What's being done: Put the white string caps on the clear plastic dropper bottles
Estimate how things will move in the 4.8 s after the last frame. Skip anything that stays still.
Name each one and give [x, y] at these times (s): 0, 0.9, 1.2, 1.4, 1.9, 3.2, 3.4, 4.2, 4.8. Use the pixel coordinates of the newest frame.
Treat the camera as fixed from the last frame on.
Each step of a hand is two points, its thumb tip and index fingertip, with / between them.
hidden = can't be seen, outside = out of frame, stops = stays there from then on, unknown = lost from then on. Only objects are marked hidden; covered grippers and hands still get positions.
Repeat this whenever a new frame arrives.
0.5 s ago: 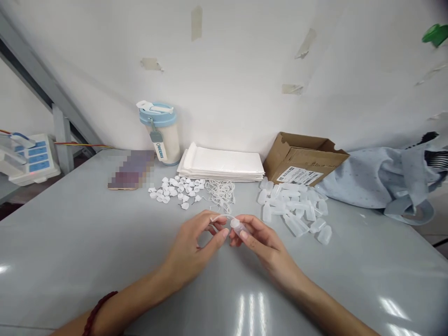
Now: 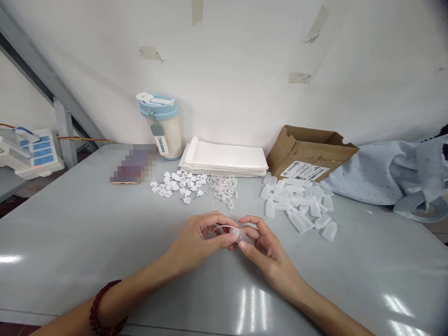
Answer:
clear plastic dropper bottle: [240, 237] [247, 235] [250, 230] [249, 233] [233, 244] [141, 216] stops
white string cap: [227, 227] [233, 223] [242, 215] [241, 215] [231, 219] hidden hidden [154, 198] [154, 198]
left hand: [237, 235]/[241, 232] [235, 233]/[236, 234] [238, 252]/[249, 241] [245, 258]/[248, 225] [227, 250]/[238, 232] [134, 226]/[154, 204] [136, 227]/[153, 203] [221, 206]/[221, 210] [224, 195]/[228, 196]
right hand: [241, 239]/[240, 225] [245, 243]/[239, 226] [250, 231]/[244, 224] [249, 235]/[243, 230] [238, 244]/[235, 235] [243, 233]/[239, 229] [243, 233]/[239, 229] [270, 206]/[268, 211] [269, 209]/[270, 205]

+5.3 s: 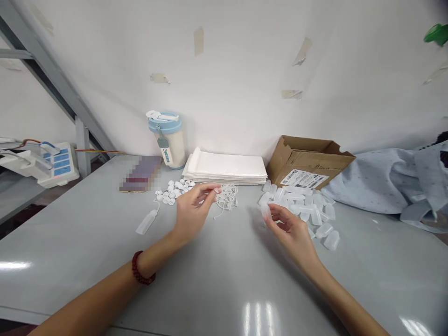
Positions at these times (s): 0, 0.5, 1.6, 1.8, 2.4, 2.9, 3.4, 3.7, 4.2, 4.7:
clear plastic dropper bottle: [266, 213] [247, 231] [248, 233] [247, 233] [250, 235] [250, 239] [254, 240] [257, 240] [255, 231] [252, 232]
white string cap: [220, 191] [239, 203] [251, 218] [250, 218] [240, 218] [240, 224] [244, 235] [241, 231] [244, 221] [242, 222]
left hand: [218, 193]/[220, 191] [230, 207]/[232, 205] [240, 224]/[247, 224] [240, 222]/[247, 222] [246, 229]/[248, 230] [248, 232]/[250, 231] [249, 240]/[253, 236] [245, 239]/[250, 235] [198, 221]/[199, 225] [192, 203]/[195, 204]
right hand: [265, 215]/[265, 208] [247, 237]/[243, 222] [250, 238]/[244, 223] [249, 239]/[245, 220] [248, 240]/[245, 222] [246, 243]/[245, 229] [251, 239]/[246, 234] [251, 242]/[247, 230] [255, 239]/[250, 225] [254, 238]/[248, 225]

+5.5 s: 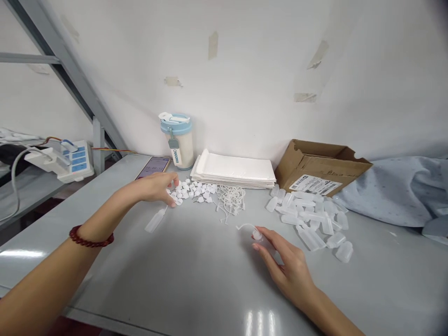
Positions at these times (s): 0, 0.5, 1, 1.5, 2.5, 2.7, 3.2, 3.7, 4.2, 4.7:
clear plastic dropper bottle: [259, 237] [258, 236] [259, 235] [256, 240] [197, 241] [177, 236] [164, 223] [161, 223] [159, 222] [162, 221]
white string cap: [249, 227] [248, 226] [250, 226] [247, 224] [201, 217] [185, 213] [172, 210] hidden hidden hidden
left hand: [176, 203]/[176, 189] [186, 196]/[184, 184] [197, 208]/[193, 203] [201, 207]/[201, 211] [202, 248]/[205, 228] [183, 243]/[187, 223] [168, 235]/[173, 214] [164, 239]/[173, 214] [160, 238]/[171, 208] [177, 226]/[183, 198]
right hand: [260, 245]/[255, 231] [260, 243]/[254, 230] [260, 244]/[254, 230] [254, 241]/[249, 234] [192, 232]/[200, 228] [179, 232]/[184, 226] [174, 231]/[172, 215] [169, 231]/[168, 218] [169, 231]/[168, 217] [234, 218]/[231, 212]

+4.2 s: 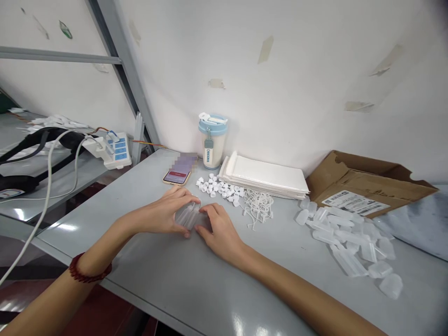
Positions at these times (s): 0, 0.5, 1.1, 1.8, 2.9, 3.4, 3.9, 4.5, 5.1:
clear plastic dropper bottle: hidden hidden [305, 216] [298, 210] [278, 239] [279, 242] [273, 251] stops
white string cap: hidden hidden hidden [256, 220] [258, 225] [261, 229] [261, 234] [269, 227] [273, 228]
left hand: [191, 234]/[201, 205] [211, 225]/[215, 197] [247, 212]/[245, 217] [261, 223]/[256, 219] [269, 229]/[268, 235] [271, 235]/[268, 232] [272, 244]/[270, 246] [275, 239]/[273, 244] [268, 243]/[270, 238]
right hand: [197, 227]/[197, 213] [266, 225]/[262, 219] [317, 231]/[304, 219] [309, 220]/[287, 208] [279, 246]/[287, 250] [278, 249]/[285, 250] [270, 260]/[269, 234] [275, 253]/[271, 241] [272, 251]/[269, 240]

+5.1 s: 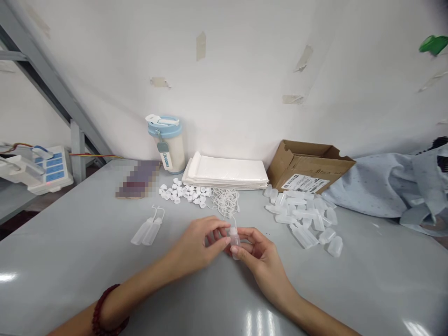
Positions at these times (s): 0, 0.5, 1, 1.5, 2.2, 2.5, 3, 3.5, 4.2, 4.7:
clear plastic dropper bottle: [234, 243] [234, 241] [236, 241] [234, 244] [176, 228] [163, 230] [158, 230] [156, 230] [159, 232] [162, 233]
white string cap: [234, 223] [235, 223] [238, 223] [237, 225] hidden hidden hidden hidden hidden [169, 213]
left hand: [230, 239]/[234, 233] [232, 255]/[238, 235] [236, 257]/[244, 232] [232, 259]/[243, 237] [178, 241]/[182, 220] [165, 242]/[171, 222] [161, 244]/[167, 224] [160, 246]/[168, 223] [194, 230]/[197, 213] [217, 211]/[220, 214]
right hand: [232, 246]/[232, 236] [232, 244]/[233, 236] [230, 247]/[232, 232] [228, 248]/[229, 235] [226, 248]/[221, 239] [227, 244]/[222, 239] [227, 245]/[222, 240] [227, 244]/[222, 241] [232, 240]/[229, 237] [280, 213]/[273, 207]

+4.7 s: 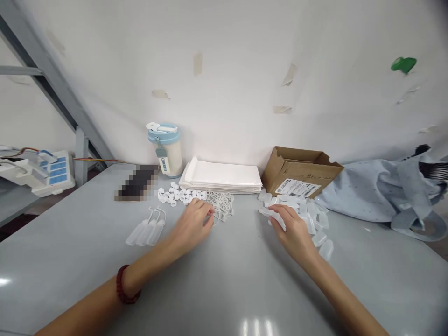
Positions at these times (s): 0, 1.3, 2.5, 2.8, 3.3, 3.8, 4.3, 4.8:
clear plastic dropper bottle: [270, 214] [247, 232] [242, 238] [243, 243] [242, 248] [238, 248] [238, 247] [222, 242]
white string cap: [216, 217] [234, 225] [241, 219] [243, 221] [241, 221] [242, 222] [240, 223] [228, 222]
left hand: [211, 214]/[215, 217] [229, 227]/[235, 229] [232, 239]/[243, 238] [235, 240]/[243, 243] [244, 261]/[245, 233] [234, 251]/[246, 235] [236, 252]/[243, 235] [216, 249]/[226, 232]
right hand: [272, 217]/[266, 211] [249, 238]/[246, 223] [246, 244]/[239, 227] [244, 240]/[236, 229] [245, 241]/[234, 238] [242, 236]/[233, 233] [242, 236]/[232, 235] [245, 236]/[236, 235]

